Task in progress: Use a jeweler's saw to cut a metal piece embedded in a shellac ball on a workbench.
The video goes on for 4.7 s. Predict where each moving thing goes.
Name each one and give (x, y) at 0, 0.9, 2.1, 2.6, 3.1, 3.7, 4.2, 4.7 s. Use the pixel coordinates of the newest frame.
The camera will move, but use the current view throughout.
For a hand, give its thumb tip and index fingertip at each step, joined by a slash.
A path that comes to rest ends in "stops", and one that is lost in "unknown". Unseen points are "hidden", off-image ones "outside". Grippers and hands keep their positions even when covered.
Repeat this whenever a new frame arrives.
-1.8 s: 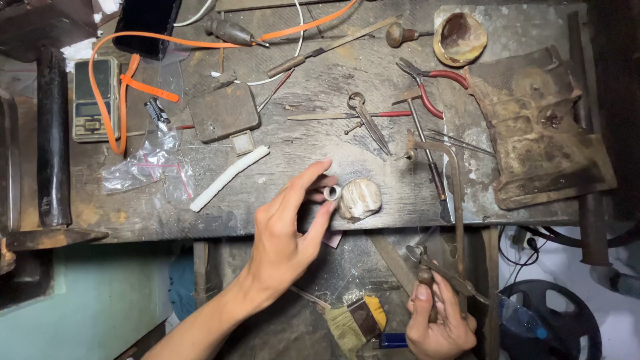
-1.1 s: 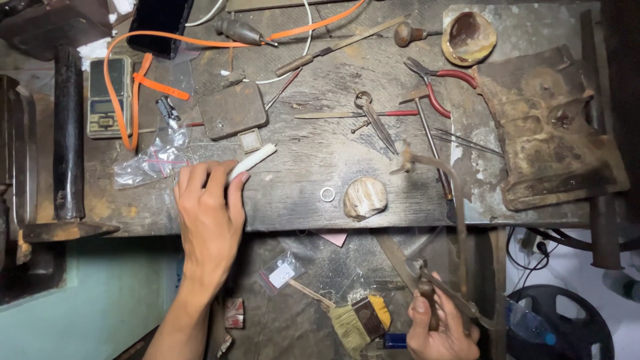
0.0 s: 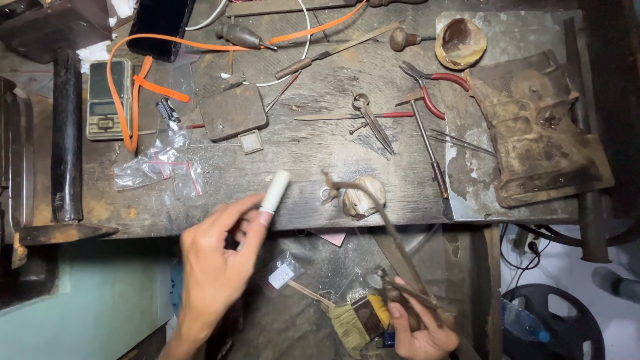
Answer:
jeweler's saw: (394, 243) (443, 239) (391, 241) (391, 244) (387, 230) (393, 250) (394, 249) (387, 230)
white wax candle stick: (265, 210) (212, 195) stops
left hand: (263, 218)/(263, 195) (366, 217)/(365, 205) (358, 209)/(356, 210) (359, 211)/(354, 214) (357, 210)/(352, 213) (358, 214)/(353, 209) (354, 210)/(352, 213) (352, 209)/(350, 214)
right hand: (390, 304)/(398, 293) (395, 327)/(435, 283) (389, 306)/(390, 292) (394, 308)/(395, 293) (384, 297)/(385, 279) (394, 316)/(393, 303) (395, 317)/(395, 302) (382, 295)/(383, 277)

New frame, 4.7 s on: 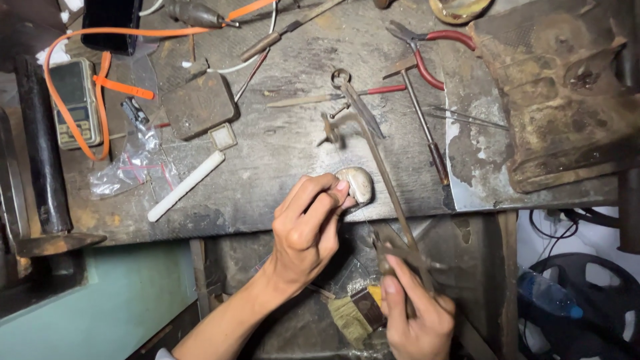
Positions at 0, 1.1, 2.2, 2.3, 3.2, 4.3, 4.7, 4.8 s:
jeweler's saw: (396, 206) (398, 219) (399, 220) (397, 211) (396, 207) (402, 218) (401, 209) (406, 221)
right hand: (389, 279)/(391, 259) (393, 289)/(390, 272) (386, 287)/(387, 269) (384, 284)/(386, 263) (388, 279)/(391, 259) (418, 295)/(414, 272) (405, 292)/(404, 268) (414, 303)/(411, 280)

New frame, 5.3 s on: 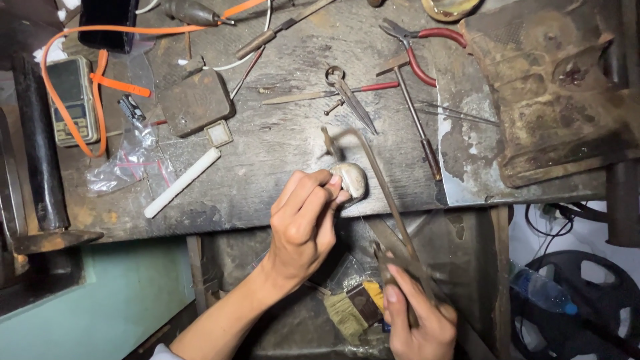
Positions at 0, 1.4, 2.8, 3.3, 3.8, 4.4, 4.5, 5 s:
jeweler's saw: (395, 213) (396, 199) (398, 207) (393, 195) (402, 215) (400, 217) (397, 210) (398, 210)
right hand: (391, 289)/(390, 269) (391, 276)/(394, 257) (397, 279)/(397, 265) (391, 275)/(392, 253) (414, 295)/(409, 275) (412, 298)/(406, 276) (400, 291)/(399, 269) (396, 291)/(397, 267)

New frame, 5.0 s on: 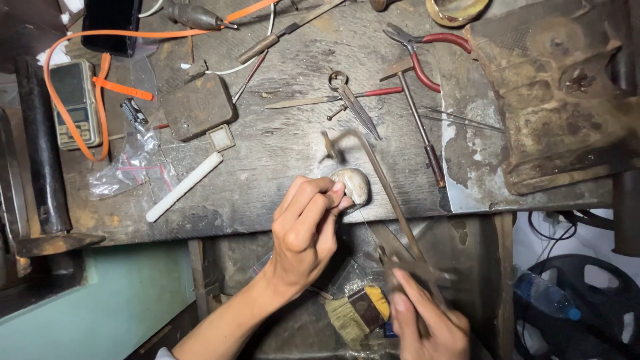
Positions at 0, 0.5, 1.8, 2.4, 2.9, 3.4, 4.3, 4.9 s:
jeweler's saw: (400, 216) (399, 211) (398, 215) (394, 202) (403, 227) (403, 226) (392, 198) (398, 212)
right hand: (398, 298)/(399, 273) (396, 292)/(398, 270) (392, 295)/(390, 272) (388, 284)/(389, 260) (399, 302)/(396, 282) (401, 305)/(401, 285) (382, 281)/(383, 258) (389, 290)/(392, 270)

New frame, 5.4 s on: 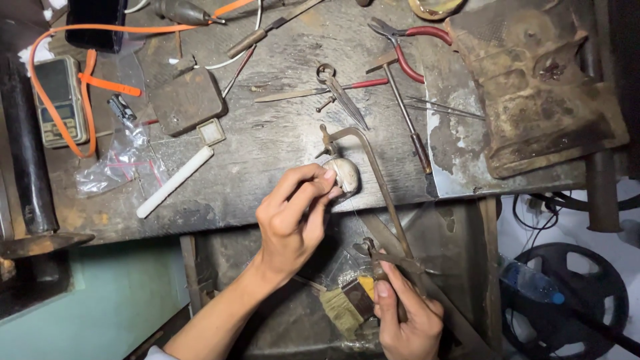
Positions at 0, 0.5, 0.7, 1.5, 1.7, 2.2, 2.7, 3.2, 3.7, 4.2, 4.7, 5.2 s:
jeweler's saw: (390, 208) (381, 191) (393, 215) (389, 212) (383, 209) (381, 204) (381, 203) (379, 203) (380, 207) (380, 205) (380, 204) (378, 218)
right hand: (383, 284)/(385, 264) (376, 272)/(377, 247) (391, 289)/(387, 270) (384, 287)/(385, 268) (380, 284)/(381, 265) (377, 281)/(379, 262) (377, 278)/(377, 258) (374, 276)/(375, 256) (377, 277)/(376, 260) (371, 277)/(371, 259) (378, 278)/(378, 259) (379, 279)/(374, 265)

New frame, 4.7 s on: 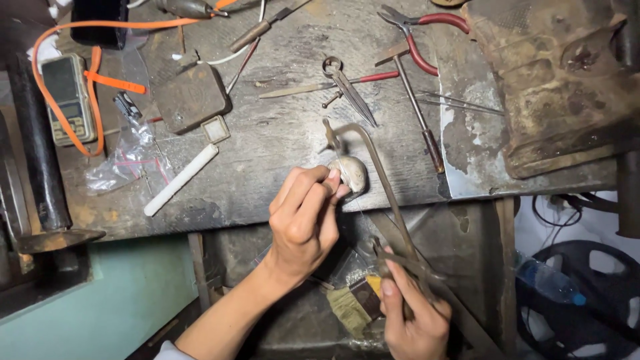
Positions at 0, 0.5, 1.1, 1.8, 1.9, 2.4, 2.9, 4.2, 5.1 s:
jeweler's saw: (392, 204) (390, 218) (392, 202) (393, 213) (393, 211) (397, 221) (410, 211) (391, 181) (401, 203)
right hand: (389, 280)/(389, 261) (390, 281)/(385, 267) (390, 279)/(390, 259) (394, 287)/(392, 268) (394, 287)/(391, 268) (385, 291)/(385, 271) (402, 289)/(402, 275) (386, 261)/(390, 242) (413, 284)/(411, 265)

